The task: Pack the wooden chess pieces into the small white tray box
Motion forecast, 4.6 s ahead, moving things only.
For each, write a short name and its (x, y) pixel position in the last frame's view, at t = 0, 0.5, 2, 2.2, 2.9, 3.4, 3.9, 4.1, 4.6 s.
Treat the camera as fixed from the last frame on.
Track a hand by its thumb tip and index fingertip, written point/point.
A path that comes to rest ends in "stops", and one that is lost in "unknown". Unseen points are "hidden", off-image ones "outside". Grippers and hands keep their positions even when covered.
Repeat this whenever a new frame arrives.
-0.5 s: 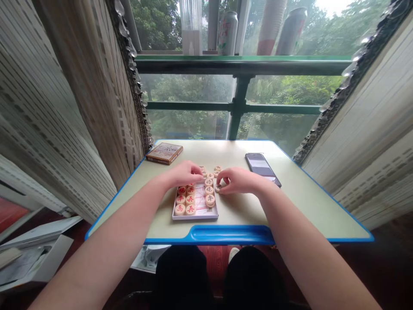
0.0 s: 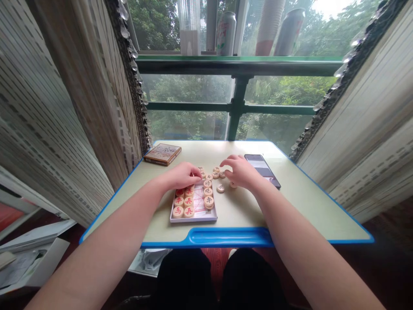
round wooden chess piece, black character: (222, 175) (222, 173) (206, 206) stops
left hand: (201, 180)/(202, 182) (200, 176)/(200, 177) (203, 165)/(204, 166) (204, 168)/(204, 169) (204, 168)/(203, 171) (202, 169)/(202, 172) (201, 201)/(212, 208) (203, 204)/(211, 213) (208, 206)/(206, 213)
right hand: (225, 170)/(219, 169) (214, 177)/(214, 175) (206, 210)/(204, 214) (206, 210)/(204, 215) (208, 211)/(204, 214) (222, 179)/(220, 185) (226, 172)/(222, 174) stops

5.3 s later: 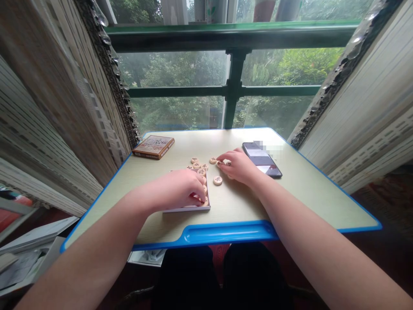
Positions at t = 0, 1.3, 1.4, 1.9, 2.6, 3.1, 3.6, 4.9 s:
round wooden chess piece, black character: (203, 201) (203, 201) (203, 201) (203, 201) (203, 201) (203, 201) (203, 201) (202, 190)
round wooden chess piece, black horse character: hidden (202, 191) (202, 191) (198, 190) (193, 198) (193, 196) (192, 196) (204, 200)
left hand: (204, 203)/(204, 209) (208, 181)/(207, 175) (206, 187)/(204, 181) (203, 205)/(201, 196) (194, 202)/(192, 199) (194, 198)/(193, 201) (192, 198)/(189, 198) (201, 200)/(200, 201)
right hand: (219, 164)/(216, 163) (215, 163)/(224, 162) (220, 155)/(227, 160) (216, 163)/(227, 168) (218, 161)/(231, 166) (214, 164)/(228, 169) (215, 165)/(231, 169) (216, 168)/(232, 171)

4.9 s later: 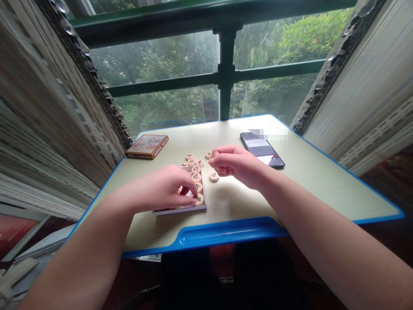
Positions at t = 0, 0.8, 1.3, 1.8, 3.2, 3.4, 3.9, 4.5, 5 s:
round wooden chess piece, black character: hidden hidden hidden hidden (189, 158) (187, 157) (176, 153) (187, 170) (187, 171)
left hand: (195, 200)/(195, 200) (194, 199)/(189, 200) (183, 154)/(180, 161) (191, 159)/(181, 169) (190, 149)/(192, 160) (189, 149)/(192, 159) (181, 156)/(182, 154) (188, 175)/(194, 169) (187, 175)/(193, 170)
right hand: (208, 163)/(225, 165) (218, 139)/(232, 147) (216, 154)/(213, 150) (208, 166)/(203, 166) (204, 159)/(199, 158) (203, 160)/(200, 157) (208, 163)/(198, 159) stops

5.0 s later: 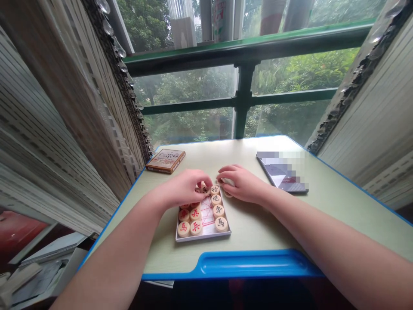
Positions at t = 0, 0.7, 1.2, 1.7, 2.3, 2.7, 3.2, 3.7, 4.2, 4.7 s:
round wooden chess piece, black character: hidden hidden hidden (238, 173) (229, 178) (223, 175) (212, 180) (204, 189) stops
left hand: (205, 195)/(211, 190) (197, 182)/(201, 186) (197, 180)/(196, 180) (198, 181)/(196, 181) (195, 179)/(193, 177) (210, 177)/(212, 164) (212, 187)/(216, 180) (206, 195)/(209, 183) (210, 197)/(211, 186) (211, 197)/(208, 190)
right hand: (222, 184)/(215, 182) (220, 183)/(214, 181) (231, 174)/(221, 173) (243, 173)/(234, 171) (233, 179)/(229, 177) (223, 172)/(222, 174) (213, 179)/(212, 187) (218, 172)/(216, 182) (224, 164)/(221, 177) (230, 156)/(225, 172)

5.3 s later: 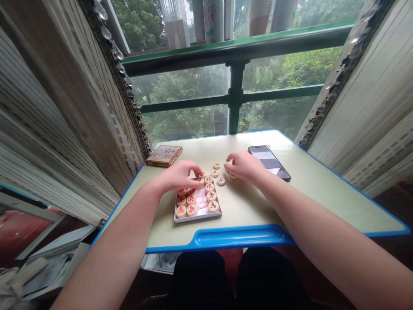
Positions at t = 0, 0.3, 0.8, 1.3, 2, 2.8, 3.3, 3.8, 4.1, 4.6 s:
round wooden chess piece, black character: (228, 169) (228, 170) (218, 161) (207, 166) (208, 161) (199, 181) (201, 187) stops
left hand: (203, 185)/(202, 179) (200, 184)/(201, 181) (199, 176)/(200, 176) (201, 172)/(202, 170) (209, 167)/(209, 160) (202, 187)/(201, 179) (204, 194)/(202, 185) (201, 192)/(202, 194) stops
right hand: (228, 165)/(228, 162) (228, 169)/(229, 168) (217, 162)/(220, 163) (206, 171)/(209, 167) (209, 167)/(210, 162) (222, 149)/(228, 153) stops

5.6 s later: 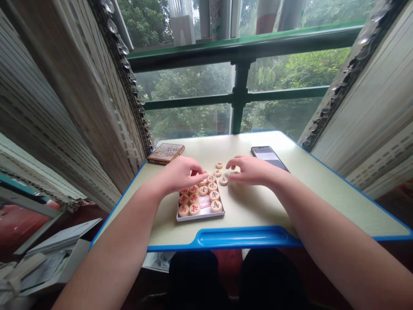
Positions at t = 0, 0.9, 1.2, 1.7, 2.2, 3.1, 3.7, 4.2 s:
round wooden chess piece, black character: (234, 174) (233, 172) (230, 168) (211, 170) (213, 167) (203, 188) stops
left hand: (205, 179)/(202, 182) (205, 189)/(200, 192) (204, 186)/(203, 189) (211, 174)/(213, 167) (213, 171)/(212, 168) (205, 194)/(200, 188) (207, 192)/(203, 190) (192, 198)/(202, 197)
right hand: (230, 178)/(226, 172) (232, 175)/(229, 174) (230, 172)/(226, 171) (212, 174)/(214, 165) (215, 168)/(216, 159) (219, 157)/(220, 158) stops

